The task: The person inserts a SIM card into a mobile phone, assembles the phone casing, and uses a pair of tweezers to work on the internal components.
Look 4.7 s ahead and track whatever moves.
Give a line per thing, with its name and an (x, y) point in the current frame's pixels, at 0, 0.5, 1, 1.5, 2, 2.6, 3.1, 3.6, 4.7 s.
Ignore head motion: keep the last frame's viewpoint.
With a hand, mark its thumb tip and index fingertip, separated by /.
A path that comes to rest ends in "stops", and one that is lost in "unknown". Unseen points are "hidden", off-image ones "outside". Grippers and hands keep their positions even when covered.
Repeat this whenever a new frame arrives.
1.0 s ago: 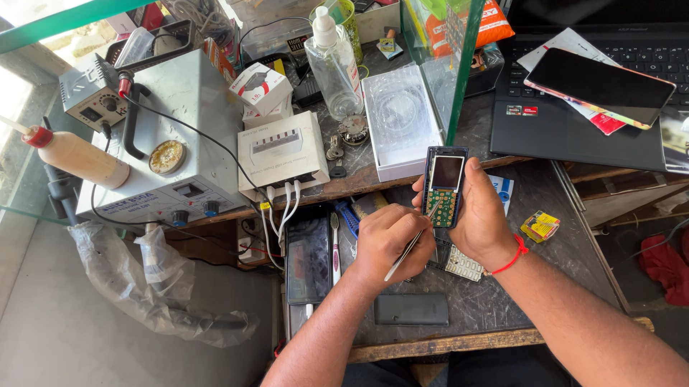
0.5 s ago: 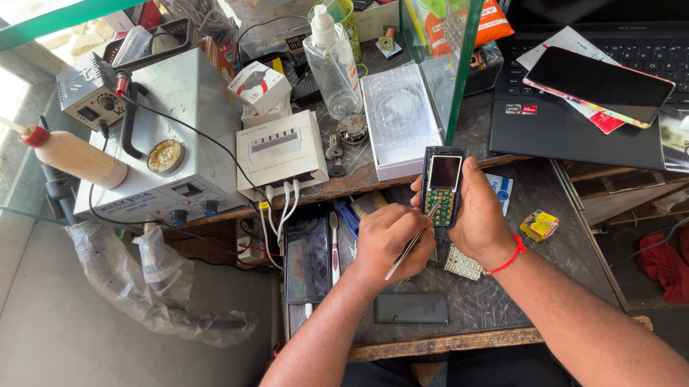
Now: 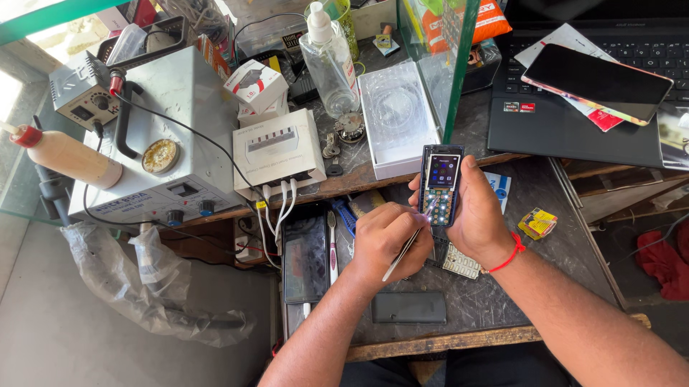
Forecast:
blue keypad phone: (440, 186) (440, 185) (439, 185) (439, 185) (431, 191) (427, 205) stops
metal tweezers: (408, 244) (411, 247) (417, 245) (408, 245) (375, 211) (381, 211) (404, 218) (409, 219) (423, 232)
left hand: (425, 226)/(420, 221) (429, 229)/(425, 225) (433, 233)/(433, 227) (432, 228)/(424, 223) (402, 196)/(395, 184) (416, 204)/(403, 189) (431, 219)/(422, 200) (437, 224)/(427, 206) (435, 233)/(430, 224)
right hand: (475, 156)/(428, 166) (475, 156)/(429, 165) (472, 155)/(427, 168) (474, 156)/(427, 165) (433, 179)/(429, 149) (428, 178)/(397, 169) (441, 166)/(402, 165) (441, 169)/(406, 167) (437, 167)/(400, 171)

